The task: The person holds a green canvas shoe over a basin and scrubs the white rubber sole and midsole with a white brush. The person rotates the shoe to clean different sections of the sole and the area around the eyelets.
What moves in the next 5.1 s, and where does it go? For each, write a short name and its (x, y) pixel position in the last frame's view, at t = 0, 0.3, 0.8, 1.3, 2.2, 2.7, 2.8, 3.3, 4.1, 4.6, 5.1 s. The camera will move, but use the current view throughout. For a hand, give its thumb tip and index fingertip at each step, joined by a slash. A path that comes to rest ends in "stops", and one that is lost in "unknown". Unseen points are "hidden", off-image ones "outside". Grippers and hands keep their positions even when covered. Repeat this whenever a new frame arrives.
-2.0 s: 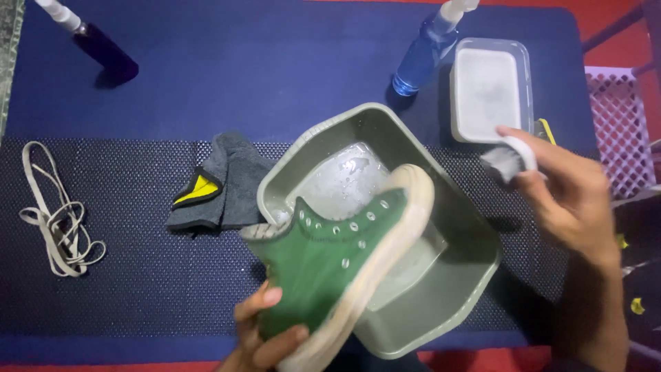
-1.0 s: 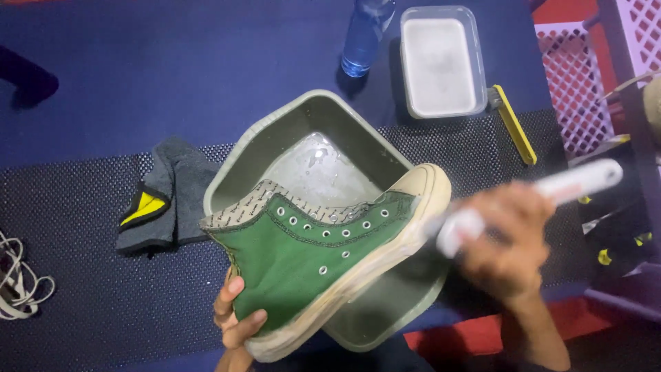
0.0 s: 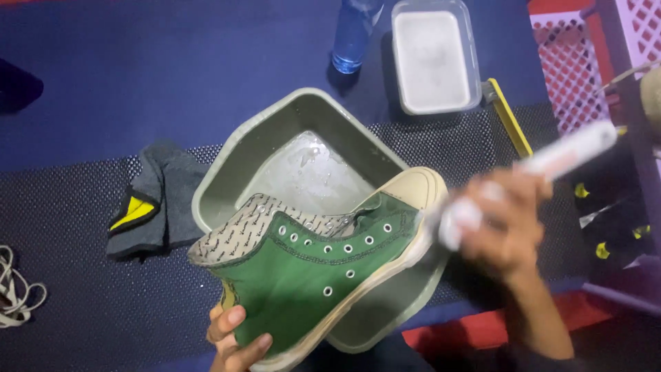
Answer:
white scrub brush: (519, 180) (494, 150) (494, 156) (502, 160) (505, 153) (498, 157) (507, 169) (509, 170) (492, 176) (509, 177) (511, 172)
left hand: (269, 355)/(269, 344) (247, 370)/(242, 335) (269, 367)/(271, 354) (260, 336)/(257, 342) (281, 342)/(261, 352) (254, 346)/(244, 332) (267, 326)/(253, 334) (269, 323)/(251, 341) (269, 331)/(251, 333) (268, 331)/(253, 334) (268, 324)/(257, 332)
right hand: (463, 225)/(461, 234) (470, 179)/(455, 166) (470, 214)/(457, 176) (473, 216)/(463, 174) (476, 189)/(458, 167) (474, 211)/(464, 175) (483, 230)/(459, 214) (476, 208)/(467, 208) (470, 220)/(469, 192) (472, 222)/(457, 209) (454, 218)/(447, 218)

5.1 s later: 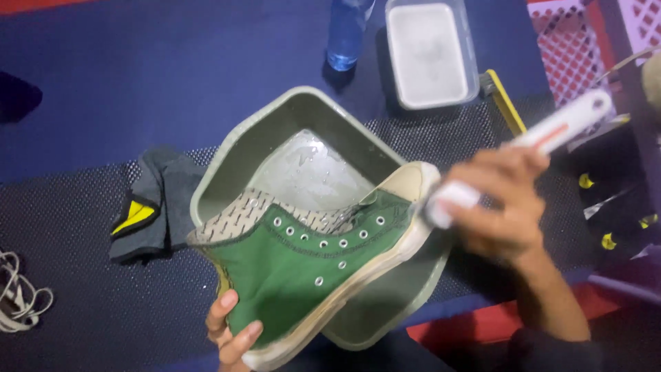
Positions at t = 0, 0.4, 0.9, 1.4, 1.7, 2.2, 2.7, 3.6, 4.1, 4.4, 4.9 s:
white scrub brush: (511, 161) (508, 161) (501, 165) (492, 176) (510, 164) (519, 161) (521, 169) (517, 211) (514, 232) (518, 245) (520, 228)
left hand: (269, 317)/(258, 325) (268, 324)/(255, 328) (263, 364)/(261, 334) (261, 364)/(261, 351) (265, 311)/(255, 320) (269, 322)/(258, 326) (268, 320)/(257, 326) (266, 314)/(253, 324) (261, 316)/(249, 325) stops
right hand: (453, 209)/(445, 209) (474, 263)/(436, 221) (443, 231)/(419, 248) (451, 240)/(408, 260) (434, 226)/(435, 237) (434, 214)/(429, 233) (444, 226)/(423, 227) (417, 252)/(409, 272) (410, 271)/(402, 286) (416, 251)/(411, 280) (443, 260)/(422, 272)

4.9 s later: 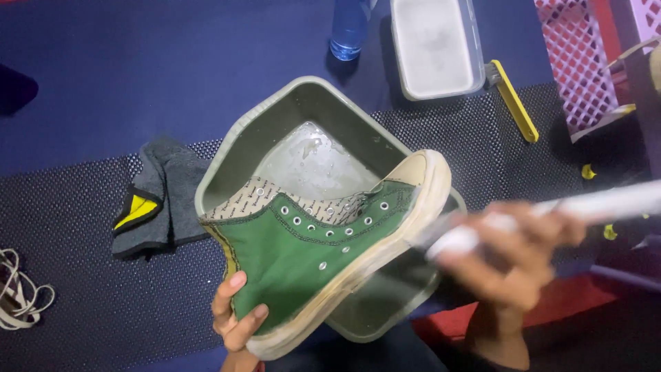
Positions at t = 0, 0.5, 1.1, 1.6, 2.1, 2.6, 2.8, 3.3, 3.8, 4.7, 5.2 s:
green canvas high-top shoe: (319, 251) (320, 250) (321, 250) (325, 246) (321, 248) (319, 249) (319, 249) (322, 250) (325, 255) (327, 254) (331, 258)
white scrub brush: (539, 216) (538, 173) (512, 154) (494, 138) (480, 141) (492, 150) (507, 144) (500, 105) (484, 106) (484, 93) (499, 109)
left hand: (266, 309)/(257, 312) (271, 310)/(257, 311) (269, 307)/(258, 308) (276, 307)/(265, 302) (271, 307)/(258, 308) (268, 313)/(258, 308) (272, 307)/(262, 309) (273, 309)/(262, 311) (274, 314)/(264, 314) (263, 312)/(259, 304) (275, 303)/(268, 302)
right hand: (458, 249)/(437, 262) (489, 204)/(471, 220) (474, 204)/(483, 184) (477, 164)/(487, 151) (465, 152)/(473, 143) (483, 192)/(474, 162) (480, 193)/(478, 162) (476, 138)/(451, 132) (474, 145)/(441, 141) (449, 142)/(420, 139) (474, 151)/(457, 147)

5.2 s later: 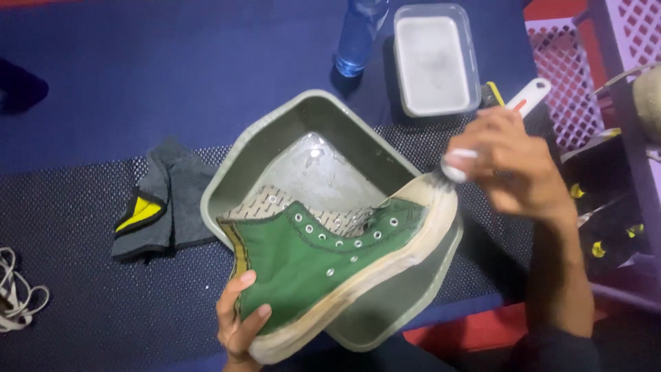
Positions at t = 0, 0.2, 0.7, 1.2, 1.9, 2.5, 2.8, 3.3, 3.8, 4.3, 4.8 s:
green canvas high-top shoe: (328, 266) (329, 259) (327, 258) (325, 255) (323, 252) (322, 250) (326, 250) (324, 252) stops
white scrub brush: (494, 128) (510, 134) (533, 165) (503, 209) (475, 254) (481, 255) (490, 239) (511, 189) (523, 154) (507, 149) (496, 140)
left hand: (272, 310)/(265, 308) (269, 306)/(267, 302) (272, 302)/(263, 299) (279, 306)/(261, 298) (276, 304)/(256, 295) (282, 302)/(254, 292) (280, 303)/(259, 295) (273, 306)/(259, 297) stops
right hand: (469, 167)/(454, 162) (488, 215)/(467, 185) (458, 199)/(447, 211) (432, 256)/(416, 246) (379, 283)/(358, 295) (381, 287)/(369, 296) (402, 249)/(392, 262) (435, 228)/(417, 242) (473, 213)/(438, 219) (474, 222)/(454, 210) (472, 197)/(471, 171)

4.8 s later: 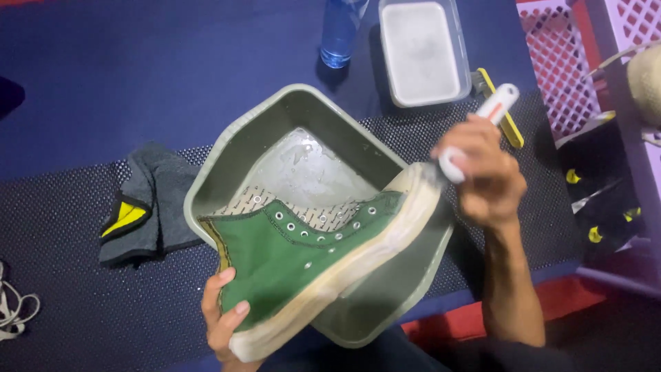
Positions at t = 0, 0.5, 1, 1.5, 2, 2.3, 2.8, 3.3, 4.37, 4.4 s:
white scrub brush: (476, 133) (469, 140) (499, 150) (520, 180) (484, 247) (441, 255) (380, 312) (392, 293) (453, 250) (449, 256)
left hand: (264, 318)/(245, 309) (267, 315)/(248, 313) (267, 311)/(248, 309) (263, 313)/(244, 307) (264, 314)/(252, 307) (267, 309)/(254, 304) (255, 311)/(246, 302) (262, 310)/(248, 299) (276, 309)/(250, 309) (276, 310)/(250, 308)
right hand: (456, 192)/(453, 166) (457, 172)/(465, 163) (453, 190)/(458, 188) (451, 256)/(438, 233) (394, 269)/(380, 288) (378, 299)/(345, 294) outside outside/(289, 335) (352, 281)/(347, 281) (347, 280)/(343, 287)

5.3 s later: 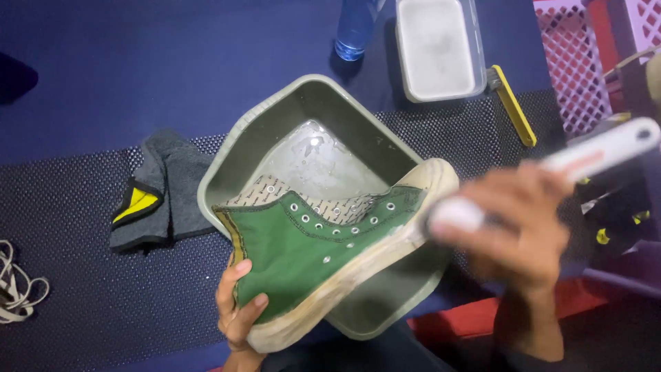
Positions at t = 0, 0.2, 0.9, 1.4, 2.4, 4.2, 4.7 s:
green canvas high-top shoe: (327, 251) (326, 254) (327, 258) (328, 256) (336, 259) (312, 238) (309, 234)
white scrub brush: (539, 175) (535, 179) (520, 138) (491, 120) (503, 136) (485, 149) (462, 190)
left hand: (266, 302)/(255, 289) (266, 303)/(260, 301) (265, 329)/(262, 310) (274, 328)/(265, 308) (266, 314)/(264, 307) (331, 283)/(266, 297) (322, 294)/(294, 303)
right hand: (461, 220)/(433, 218) (454, 239)/(425, 242) (497, 222)/(453, 194) (456, 159)/(454, 151) (485, 193)/(475, 200) (401, 183)/(395, 205) (381, 257)/(363, 246)

